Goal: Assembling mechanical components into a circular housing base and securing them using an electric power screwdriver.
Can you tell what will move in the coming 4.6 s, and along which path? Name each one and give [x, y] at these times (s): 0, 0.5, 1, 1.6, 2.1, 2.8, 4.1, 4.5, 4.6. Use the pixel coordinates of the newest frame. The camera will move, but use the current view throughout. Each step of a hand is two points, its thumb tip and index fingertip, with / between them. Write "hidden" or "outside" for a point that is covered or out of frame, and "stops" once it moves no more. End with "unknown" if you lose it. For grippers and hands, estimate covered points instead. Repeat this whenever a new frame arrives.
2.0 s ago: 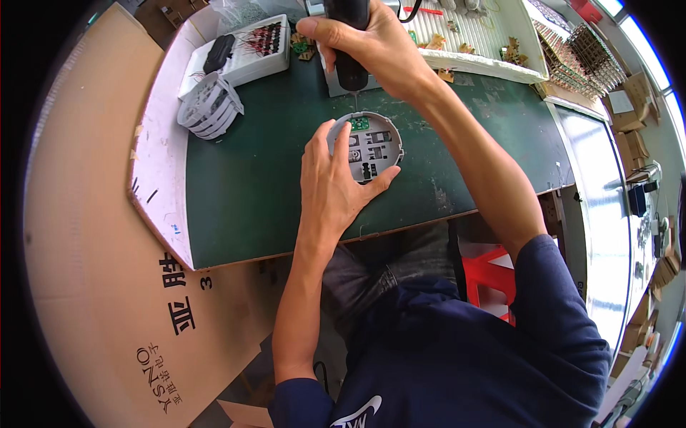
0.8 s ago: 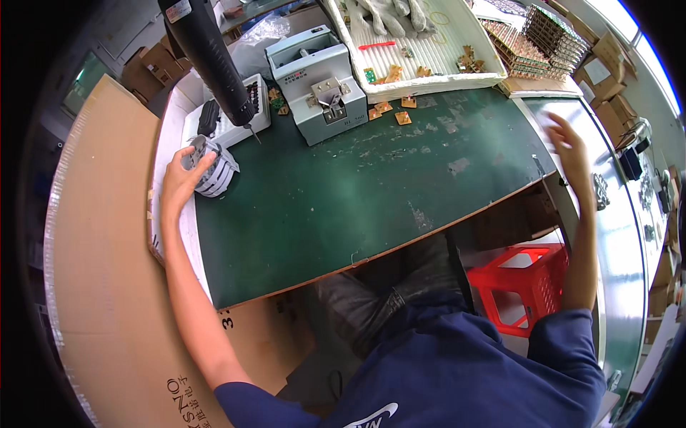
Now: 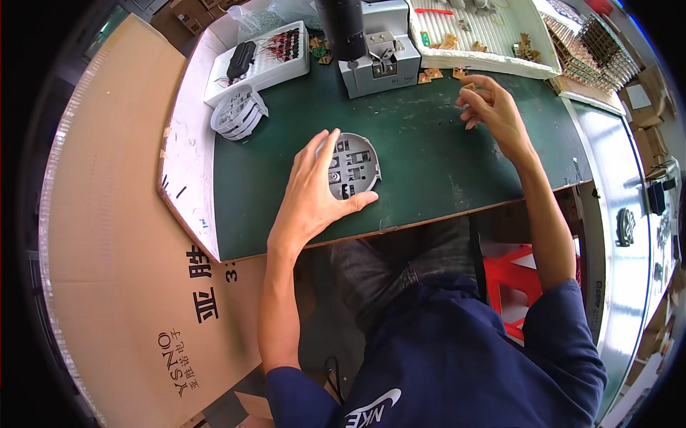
black electric screwdriver: [344, 26] [344, 26] [344, 26] [344, 26] [344, 26] [344, 26] [344, 26] [306, 25] [315, 14]
round grey plastic housing: [347, 166] [322, 173] [324, 173] [395, 153] stops
small green and tan circuit board: [468, 89] [456, 105] [447, 116] [438, 116] [424, 139] [381, 114] [381, 132] [379, 133] [384, 132]
left hand: [375, 198]/[330, 129] [263, 171]/[334, 135] [272, 168]/[332, 139] [422, 171]/[392, 123] [405, 152]/[405, 141] [376, 133]/[372, 121] [416, 179]/[373, 134] stops
right hand: [462, 90]/[461, 84] [462, 103]/[446, 91] [450, 124]/[442, 103] [440, 129]/[424, 108] [430, 153]/[410, 133] [386, 127]/[374, 111] [400, 142]/[388, 125] outside outside

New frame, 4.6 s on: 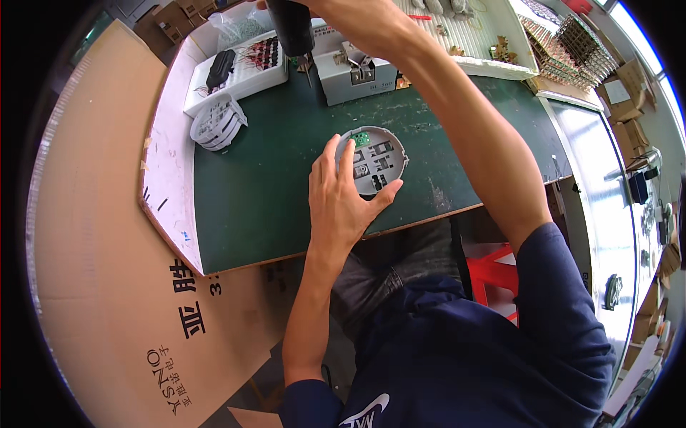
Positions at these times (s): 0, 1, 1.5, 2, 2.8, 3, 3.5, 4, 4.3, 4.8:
black electric screwdriver: [292, 24] [362, 49] [352, 61] [342, 61] outside stops
round grey plastic housing: [371, 160] [367, 161] [366, 161] [368, 160] [367, 166] [412, 141] [593, 189] [601, 211] stops
round grey plastic housing: [215, 118] [215, 118] [215, 118] [215, 118] [219, 111] [208, 113] [319, 163] [329, 168] [327, 169] [305, 179]
small green and tan circuit board: hidden hidden hidden hidden [400, 83] [400, 83] [400, 83] [405, 81] [409, 100] [423, 125]
small green and tan circuit board: hidden hidden hidden hidden [411, 78] [411, 78] [411, 78] [416, 78] [421, 94] [429, 106]
small green and tan circuit board: [434, 79] [434, 79] [434, 79] [434, 79] [434, 79] [434, 79] [434, 79] [439, 86] [442, 91] [447, 99]
left hand: [394, 183]/[347, 143] [392, 183]/[345, 142] [392, 183]/[347, 142] [392, 182]/[347, 141] [233, 114]/[205, 102] [225, 114]/[202, 100] [342, 184]/[311, 141] [352, 194]/[318, 146] [356, 196]/[311, 138] [265, 180]/[314, 144]
right hand: outside [320, 29]/[334, 32] [312, 52]/[327, 43] [302, 64]/[319, 54] [366, 199]/[348, 150] [415, 156]/[409, 129] [606, 180]/[613, 176] [407, 103]/[402, 81] [423, 119]/[415, 101] [427, 133]/[433, 126]

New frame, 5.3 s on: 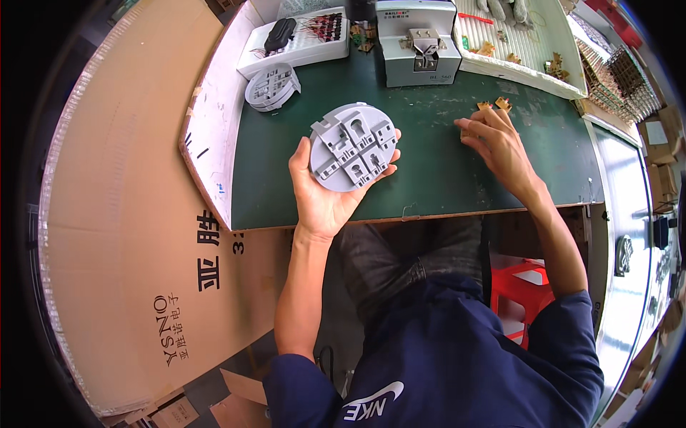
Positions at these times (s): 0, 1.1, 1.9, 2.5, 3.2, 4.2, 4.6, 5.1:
black electric screwdriver: [362, 10] [362, 10] [362, 10] [362, 10] [362, 10] [362, 10] [362, 10] outside
round grey plastic housing: [353, 147] [411, 143] [411, 143] [411, 143] [413, 145] stops
small green and tan circuit board: [463, 131] [440, 142] [444, 150] [447, 140] [402, 122] [407, 124] stops
left hand: [296, 133]/[365, 114] [435, 152]/[426, 134] [428, 160]/[427, 146] [425, 163]/[401, 125] [437, 173]/[396, 121] stops
right hand: [470, 138]/[462, 118] [438, 159]/[436, 132] [442, 168]/[435, 141] [447, 154]/[444, 128] [411, 127]/[401, 108] [416, 127]/[412, 115] [416, 127]/[412, 115] outside

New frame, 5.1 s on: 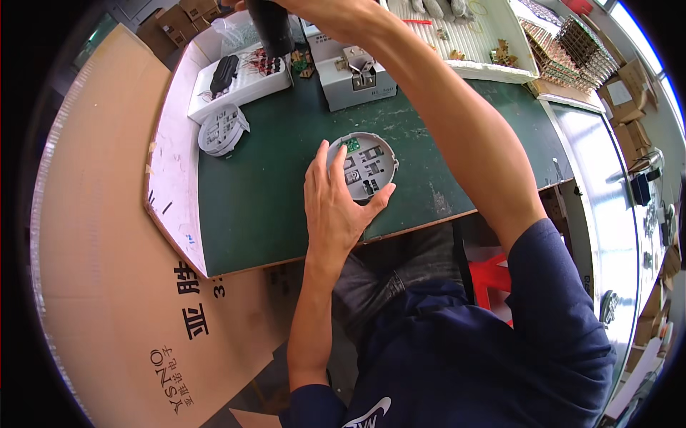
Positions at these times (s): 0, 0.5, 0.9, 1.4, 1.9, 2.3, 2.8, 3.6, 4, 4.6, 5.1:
black electric screwdriver: [271, 24] [360, 16] [359, 44] [344, 64] [329, 73] [325, 61] [311, 10] stops
round grey plastic housing: [362, 166] [358, 164] [359, 165] [359, 165] [357, 164] [358, 166] [393, 154] [598, 230] stops
round grey plastic housing: [222, 128] [222, 128] [222, 128] [222, 128] [222, 128] [222, 128] [222, 128] [212, 124] [246, 192] [278, 189] [283, 186]
small green and tan circuit board: [352, 144] [350, 145] [349, 146] [350, 144] [351, 145] [351, 143] [397, 120] hidden hidden hidden hidden
small green and tan circuit board: [430, 114] [430, 114] [430, 114] [430, 114] [430, 114] [430, 114] [430, 114] [430, 114] [435, 115] [398, 143] [404, 147]
left hand: [389, 187]/[340, 148] [388, 189]/[339, 150] [389, 189]/[338, 150] [389, 188]/[339, 148] [388, 186]/[340, 146] [389, 185]/[337, 147] [395, 199]/[329, 116] [233, 129]/[207, 115] [204, 190]/[258, 157] [232, 180]/[286, 157] [242, 178]/[289, 156]
right hand: outside outside [315, 11]/[328, 13] [301, 56]/[315, 50] [288, 79]/[301, 63] [281, 68]/[298, 60] [415, 140]/[410, 105] [458, 123]/[451, 98] [441, 120]/[440, 110] [411, 145]/[404, 127] [418, 153]/[411, 133]

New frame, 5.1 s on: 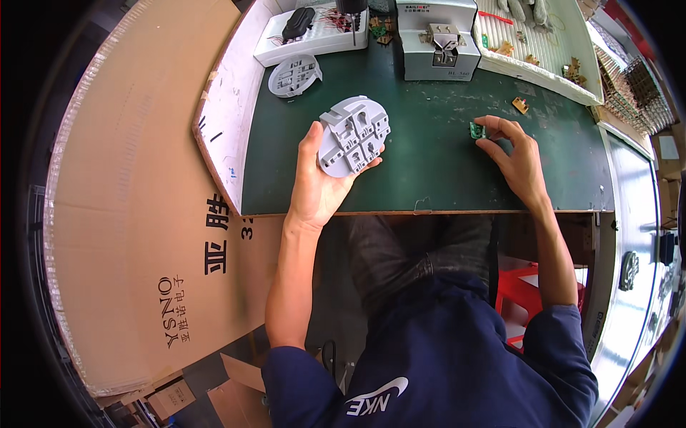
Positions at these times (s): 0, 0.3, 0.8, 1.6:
right hand: [482, 143]/[480, 122] [470, 147]/[468, 125] stops

